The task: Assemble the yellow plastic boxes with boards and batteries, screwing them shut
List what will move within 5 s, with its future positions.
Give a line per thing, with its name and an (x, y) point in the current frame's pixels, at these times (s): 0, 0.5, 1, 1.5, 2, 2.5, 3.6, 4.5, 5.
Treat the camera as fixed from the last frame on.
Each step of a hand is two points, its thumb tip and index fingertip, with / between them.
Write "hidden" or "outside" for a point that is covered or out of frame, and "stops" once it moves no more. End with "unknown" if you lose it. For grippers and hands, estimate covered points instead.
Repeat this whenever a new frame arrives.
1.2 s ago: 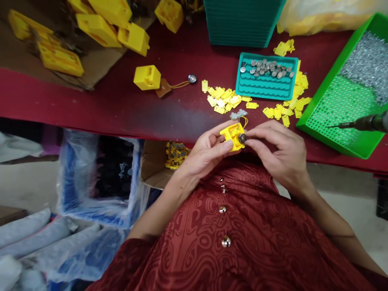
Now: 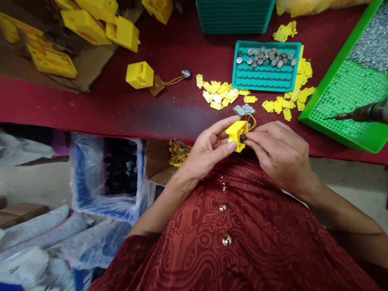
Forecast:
yellow plastic box: (237, 135) (235, 134) (227, 127) (229, 131) (228, 131) (227, 139) (198, 124) (209, 130) (210, 132)
circuit board with wired speaker: (244, 111) (248, 117) (231, 105) (239, 108) (239, 106) (242, 111) (196, 122) (200, 158) (212, 144)
left hand: (244, 140)/(242, 118) (248, 140)/(242, 124) (249, 129)/(232, 115) (252, 137)/(239, 119) (249, 136)/(234, 118) (250, 148)/(236, 130) (209, 128)/(209, 110) (214, 134)/(216, 115) (207, 134)/(215, 113)
right hand: (248, 139)/(245, 144) (247, 142)/(242, 147) (267, 132)/(259, 125) (263, 129)/(256, 125) (264, 123)/(259, 120) (236, 104)/(242, 100) (204, 123)/(197, 122) (211, 157)/(201, 167) (219, 142)/(208, 147)

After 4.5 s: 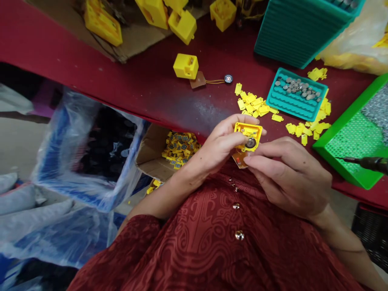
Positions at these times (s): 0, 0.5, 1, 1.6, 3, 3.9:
yellow plastic box: (248, 136) (252, 138) (252, 139) (253, 138) (255, 138) (260, 139)
circuit board with wired speaker: (241, 158) (256, 149) (258, 144) (258, 143) (258, 142) (262, 143)
left hand: (256, 140)/(256, 125) (254, 139)/(259, 123) (257, 152)/(260, 122) (256, 150)/(261, 123) (258, 148)/(260, 121) (266, 153)/(266, 124)
right hand: (251, 160)/(241, 167) (261, 149)/(253, 151) (271, 139)/(261, 145) (268, 138)/(261, 143) (264, 143)/(255, 145) (268, 144)/(262, 142)

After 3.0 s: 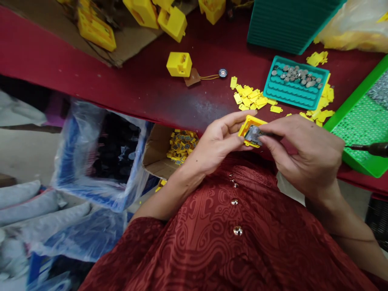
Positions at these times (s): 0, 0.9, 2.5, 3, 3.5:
yellow plastic box: (252, 131) (257, 131) (276, 132) (294, 137) (293, 136)
circuit board with wired speaker: (254, 134) (258, 135) (276, 133) (294, 137) (293, 137)
grey electric screwdriver: (376, 149) (376, 149) (376, 149) hidden outside
left hand: (255, 141)/(257, 113) (264, 145)/(263, 116) (286, 134)/(281, 118) (318, 140)/(293, 127) (318, 140)/(290, 128)
right hand: (260, 135)/(251, 138) (265, 135)/(258, 134) unknown

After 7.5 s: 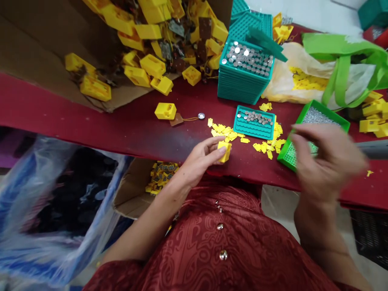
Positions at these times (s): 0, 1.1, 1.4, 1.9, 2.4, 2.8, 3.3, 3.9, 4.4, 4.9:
yellow plastic box: (224, 151) (217, 145) (214, 145) (214, 148) (219, 148) (220, 149) (222, 152) (206, 147) (210, 146) (221, 146)
silver button battery: hidden hidden (237, 127) (218, 144) (224, 145) hidden hidden hidden hidden hidden
left hand: (233, 149)/(228, 140) (216, 140)/(220, 137) (214, 142)/(218, 136) (216, 146)/(218, 137) (220, 145)/(220, 137) (221, 147)/(224, 140) (224, 145)/(227, 145) (211, 142)/(209, 139) (210, 143)/(210, 135) (223, 146)/(220, 135)

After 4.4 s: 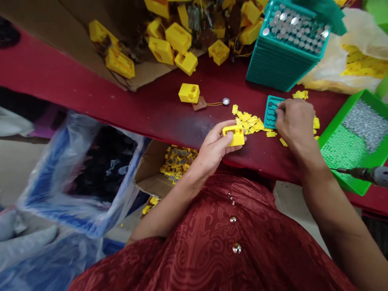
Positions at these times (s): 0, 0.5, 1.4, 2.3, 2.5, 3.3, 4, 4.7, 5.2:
yellow plastic box: (234, 136) (246, 137) (251, 140) (254, 147) (250, 148) (241, 138) (249, 139) (247, 138) (245, 140)
silver button battery: hidden hidden hidden (249, 143) (246, 144) (236, 135) (244, 135) hidden hidden
silver button battery: hidden (251, 134) hidden (253, 143) (250, 144) (240, 134) (249, 135) hidden hidden
small yellow battery cover: hidden hidden hidden hidden hidden (267, 131) (272, 133) (251, 137) (247, 136)
left hand: (236, 132)/(235, 123) (249, 137)/(246, 125) (256, 146)/(254, 130) (261, 148)/(256, 137) (258, 148)/(252, 136) (246, 138)/(242, 128) (256, 138)/(249, 129) (250, 143)/(248, 127) (252, 137)/(249, 132)
right hand: (273, 109)/(276, 114) (255, 134)/(252, 138) (252, 140)/(262, 136) (264, 141)/(262, 145) (264, 139)/(261, 143) (268, 132)/(266, 131) (269, 137)/(273, 134) (255, 138)/(254, 140) (251, 138)/(252, 139)

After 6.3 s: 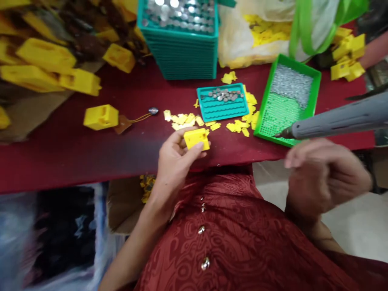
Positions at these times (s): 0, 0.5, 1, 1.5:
yellow plastic box: (197, 140) (219, 143) (227, 142) (227, 141)
grey electric screwdriver: (343, 119) (386, 93) outside (387, 109)
small yellow battery cover: (195, 137) (218, 140) (227, 139) (226, 138)
left hand: (210, 142)/(198, 130) (233, 146)/(216, 133) (243, 145)/(224, 132) (241, 144)/(224, 132)

